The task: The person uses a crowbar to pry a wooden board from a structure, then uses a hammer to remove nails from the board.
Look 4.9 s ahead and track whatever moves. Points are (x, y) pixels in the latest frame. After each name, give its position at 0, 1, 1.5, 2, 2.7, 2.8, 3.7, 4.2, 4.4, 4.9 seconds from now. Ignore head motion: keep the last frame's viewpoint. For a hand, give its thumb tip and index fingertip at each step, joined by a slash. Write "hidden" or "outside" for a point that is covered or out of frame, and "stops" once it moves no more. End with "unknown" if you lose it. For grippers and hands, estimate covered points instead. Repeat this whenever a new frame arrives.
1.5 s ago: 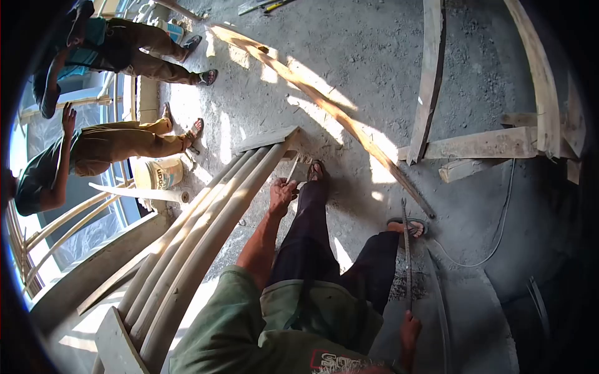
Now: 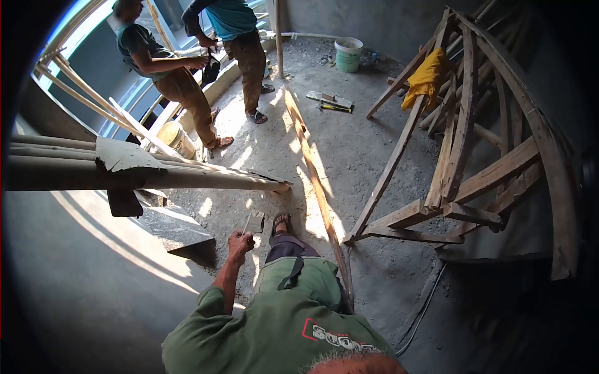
steel rebar crowbar: hidden (344, 311) (348, 307) (350, 325) (348, 308) (347, 307) (342, 314) (346, 311) (348, 310) (353, 306)
small broken board scrap: (254, 223) (249, 230) (264, 232) (287, 224) (291, 209) (292, 208) (334, 187) (312, 200) (299, 206) (290, 192)
left hand: (250, 231)/(246, 232) (249, 233)/(247, 235) (263, 228)/(262, 233) (283, 242)/(289, 231) (284, 209)/(283, 209) (284, 207)/(285, 208) (327, 193)/(330, 196) (308, 208)/(310, 209) (296, 213)/(297, 214) (289, 188)/(288, 189)
right hand: (362, 313)/(362, 318) (340, 340)/(339, 345) (341, 330)/(339, 335) (337, 338)/(336, 339) (344, 340)/(341, 343) (347, 338)/(344, 342) (333, 351)/(331, 356) (338, 352)/(337, 357) (342, 350)/(341, 355) (357, 321)/(357, 329)

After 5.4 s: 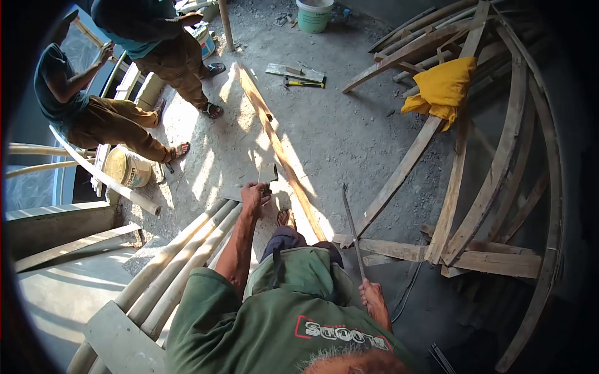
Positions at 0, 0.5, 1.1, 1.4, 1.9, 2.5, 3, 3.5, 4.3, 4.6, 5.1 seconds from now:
steel rebar crowbar: (357, 245) (370, 180) (363, 130) (359, 131) (358, 130) (361, 138) (363, 194) (363, 226) (355, 288) (359, 307) (356, 325)
small broken board scrap: (268, 174) (246, 143) (322, 127) (333, 120) (333, 120) (333, 120) (333, 120) (333, 120) hidden hidden hidden
flat grey board with wooden block: (295, 72) (295, 72) (295, 72) (295, 72) (298, 76) (284, 78) (247, 142) (250, 161) (281, 192) (296, 218) (294, 231)
left hand: (264, 182)/(260, 181) (244, 135)/(238, 137) (307, 96)/(296, 99) (299, 70)/(296, 76) (299, 74)/(296, 75) (275, 77)/(277, 80) (235, 137)/(237, 140) (237, 155)/(239, 159) (266, 181)/(268, 183) (285, 208)/(285, 211) (286, 221)/(285, 224)
right hand: (365, 277)/(362, 287) (378, 192)/(375, 200) (369, 135)/(370, 139) (367, 134)/(366, 137) (368, 127)/(367, 128) (365, 148)/(366, 153) (372, 218)/(371, 230) (367, 251)/(365, 263) (358, 311)/(357, 319) (358, 334)/(357, 340) (349, 349)/(343, 356)

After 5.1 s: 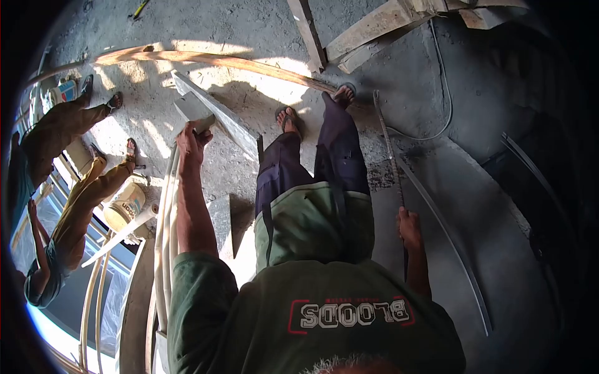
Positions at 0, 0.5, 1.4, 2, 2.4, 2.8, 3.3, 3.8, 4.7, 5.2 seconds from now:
steel rebar crowbar: (394, 164) (378, 163) (332, 120) (315, 101) (309, 97) (303, 93) (316, 102) (325, 105) (383, 133) (359, 129)
flat grey board with wooden block: (213, 114) (231, 122) (285, 100) (284, 91) (284, 92) (284, 92) (284, 89) (283, 88) (247, 115) (260, 161)
left hand: (192, 117)/(199, 118) (220, 126)/(222, 132) (277, 114)/(274, 110) (283, 99)/(277, 94) (280, 99)/(276, 95) (278, 100)/(275, 96) (279, 98)/(276, 97) (285, 96)/(277, 96) (249, 128)/(243, 131) (260, 174)/(251, 176)
right hand: (403, 204)/(400, 218) (393, 207)/(393, 220) (368, 153)/(375, 160) (345, 116)/(351, 118) (333, 110)/(341, 111) (321, 100)/(329, 100) (343, 121)/(350, 123) (362, 122)/(368, 122) (407, 163)/(413, 172) (393, 156)/(401, 164)

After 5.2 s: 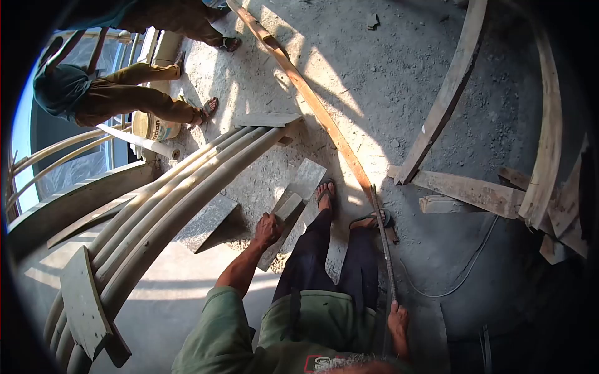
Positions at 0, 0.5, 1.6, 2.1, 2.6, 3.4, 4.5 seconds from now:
steel rebar crowbar: (387, 257) (393, 246) (348, 83) (369, 26) (389, 25) (376, 64) (322, 37)
flat grey board with wooden block: (291, 211) (293, 166) (223, 108) (226, 72) (280, 6) (396, 29) (396, 29)
long wooden beam with attached short piece: (320, 112) (320, 112) (320, 112) (320, 112) (320, 112) (320, 112) (319, 71)
left hand: (283, 223)/(274, 218) (280, 192)/(267, 190) (200, 97)/(189, 105) (212, 48)/(198, 60) outside (294, 40)/(278, 45) (304, 32)/(305, 32)
right hand: (394, 300)/(394, 308) (405, 299)/(406, 307) (389, 139)/(391, 173) (406, 49)/(415, 66) (412, 40)/(416, 61) (381, 56)/(380, 62) (328, 21)/(332, 25)

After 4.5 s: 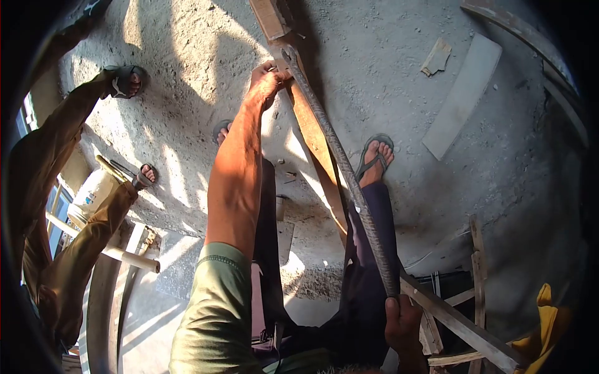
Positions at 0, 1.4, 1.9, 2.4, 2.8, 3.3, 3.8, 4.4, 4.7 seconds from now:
steel rebar crowbar: (354, 187) (336, 173) (365, 167) (352, 161) (339, 168) (328, 173) (319, 159) (314, 141) (314, 139)
long wooden beam with attached short piece: (301, 103) (322, 85) (315, 95) (303, 99) (303, 112) stops
left hand: (288, 69)/(288, 62) (303, 88)/(292, 78) (312, 77)/(305, 72) (300, 80)/(295, 74) (273, 89)/(259, 84) (151, 155)/(143, 149) (187, 161)/(171, 146) (178, 146)/(168, 141) (164, 143)/(158, 136)
right hand: (390, 297)/(390, 299) (356, 289)/(357, 294) (400, 287)/(401, 291) (378, 256)/(380, 266) (353, 239)/(361, 242) (342, 231)/(348, 236) (333, 214)/(333, 206) (328, 187)/(334, 183) (327, 184)/(331, 180)

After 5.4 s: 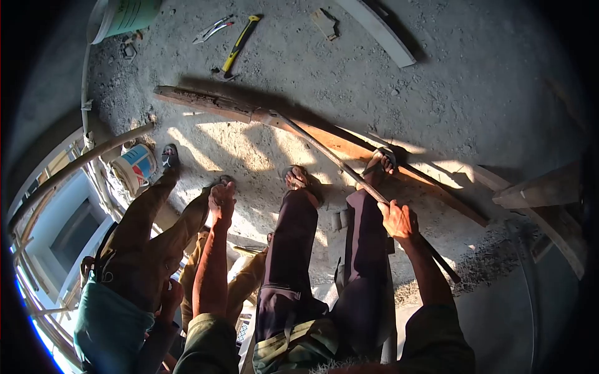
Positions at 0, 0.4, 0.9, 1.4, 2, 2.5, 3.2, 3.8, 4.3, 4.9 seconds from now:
steel rebar crowbar: (370, 189) (434, 191) (442, 177) (434, 169) (422, 157) (325, 173) (283, 163) (296, 161) (301, 154) (324, 181)
flat grey board with wooden block: (374, 26) (374, 26) (398, 53) (347, 89) (293, 133) (279, 125) (271, 133) (268, 126) (262, 127) (258, 125)
left hand: (231, 181)/(228, 187) (283, 102)/(274, 116) (396, 38)/(381, 43) unknown
right hand: (383, 207)/(387, 203) (446, 251)/(446, 263) (457, 237)/(459, 249) unknown

